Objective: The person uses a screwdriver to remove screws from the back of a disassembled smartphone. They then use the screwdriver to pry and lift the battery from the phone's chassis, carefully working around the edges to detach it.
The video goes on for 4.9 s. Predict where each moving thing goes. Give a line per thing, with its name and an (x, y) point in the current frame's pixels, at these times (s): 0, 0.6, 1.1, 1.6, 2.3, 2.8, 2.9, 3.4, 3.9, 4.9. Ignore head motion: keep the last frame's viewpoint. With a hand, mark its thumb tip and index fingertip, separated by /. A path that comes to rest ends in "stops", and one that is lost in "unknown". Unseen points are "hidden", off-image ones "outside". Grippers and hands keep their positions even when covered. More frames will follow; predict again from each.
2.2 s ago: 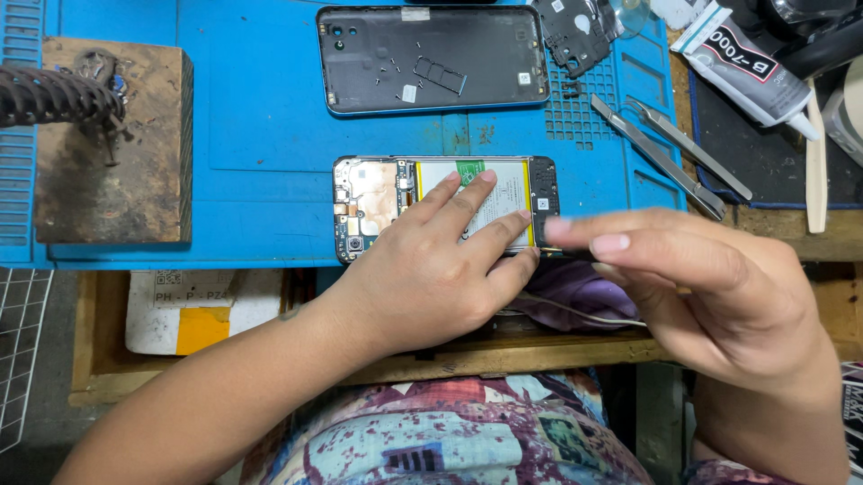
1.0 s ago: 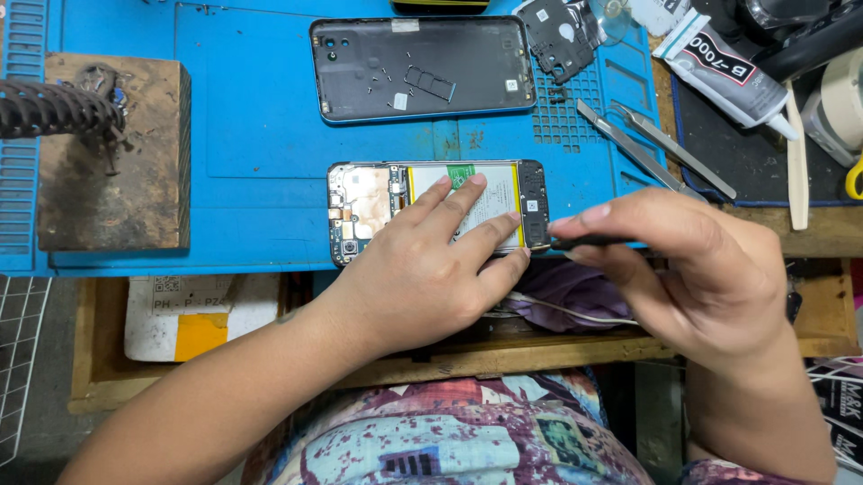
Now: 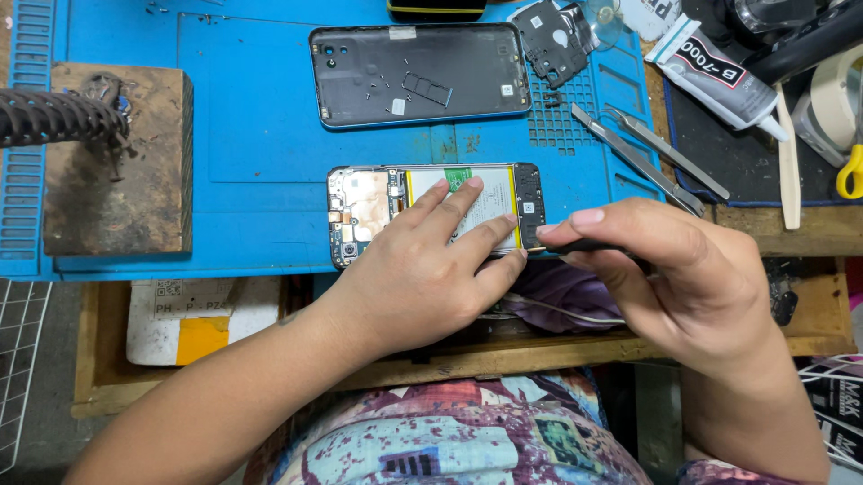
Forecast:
black screwdriver with yellow cap: (591, 244) (600, 244) (749, 220) (754, 223) (752, 223) (629, 16) outside outside outside (640, 209)
left hand: (502, 277)/(508, 252) (495, 277)/(500, 251) (501, 270)/(546, 233) (517, 264)/(599, 236) (513, 267)/(602, 245) (498, 281)/(503, 248) (499, 283)/(500, 252) (498, 283)/(499, 252) (495, 283)/(499, 251) (497, 268)/(507, 236)
right hand: (591, 252)/(588, 220) (593, 257)/(602, 211) (707, 225)/(818, 157) (732, 242)/(824, 185) (725, 240)/(809, 194) (590, 51)/outside (525, 16)/outside (463, 7)/outside (470, 5)/outside (621, 214)/(684, 185)

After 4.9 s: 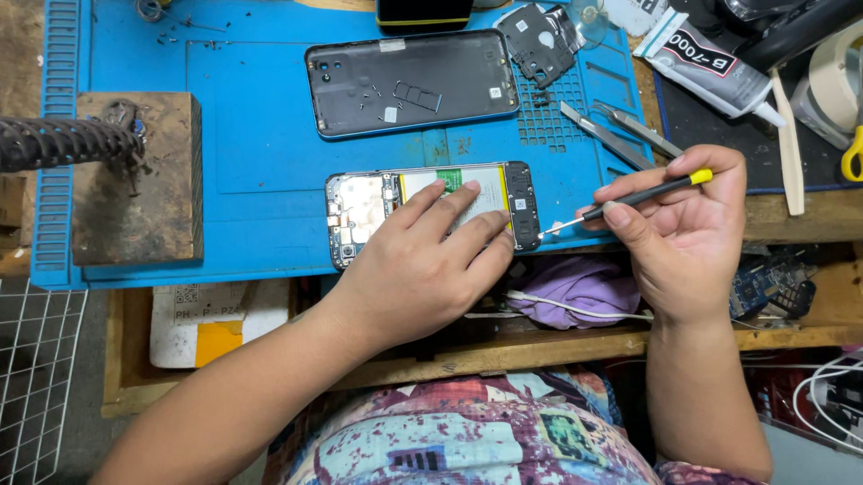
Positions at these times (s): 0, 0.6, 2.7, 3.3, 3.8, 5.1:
black screwdriver with yellow cap: (631, 201) (621, 203) (625, 239) (593, 236) (598, 219) (601, 228)
right hand: (613, 207)/(674, 176) (603, 210)/(661, 177) (600, 253)/(665, 213) (554, 257)/(606, 220) (584, 230)/(592, 186) (567, 244)/(603, 195)

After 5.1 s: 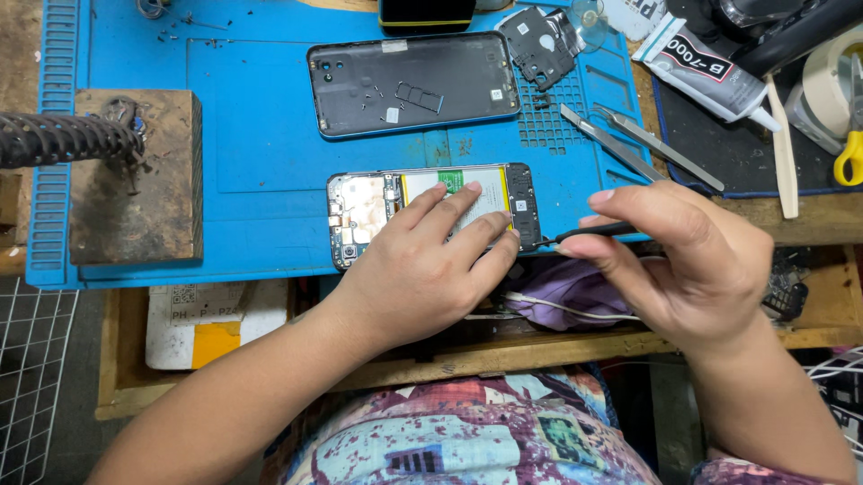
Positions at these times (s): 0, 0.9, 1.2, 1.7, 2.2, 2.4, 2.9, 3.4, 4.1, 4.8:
black screwdriver with yellow cap: (607, 229) (594, 239) (599, 230) (596, 230) (591, 240) (598, 238) (632, 212) (517, 243) (497, 214) (507, 224)
left hand: (492, 266)/(504, 231) (491, 267)/(503, 231) (493, 267)/(503, 232) (492, 267)/(503, 232) (446, 262)/(458, 214) (360, 246)/(341, 187) (381, 297)/(348, 181) (389, 295)/(355, 177) (390, 292)/(363, 176) (397, 290)/(371, 180)
right hand: (572, 245)/(609, 195) (598, 256)/(590, 209) (552, 248)/(598, 192) (590, 236)/(591, 194) (581, 241)/(593, 207) (581, 239)/(608, 202) (613, 212)/(609, 183) (484, 301)/(477, 224) (465, 288)/(452, 186) (471, 273)/(455, 204)

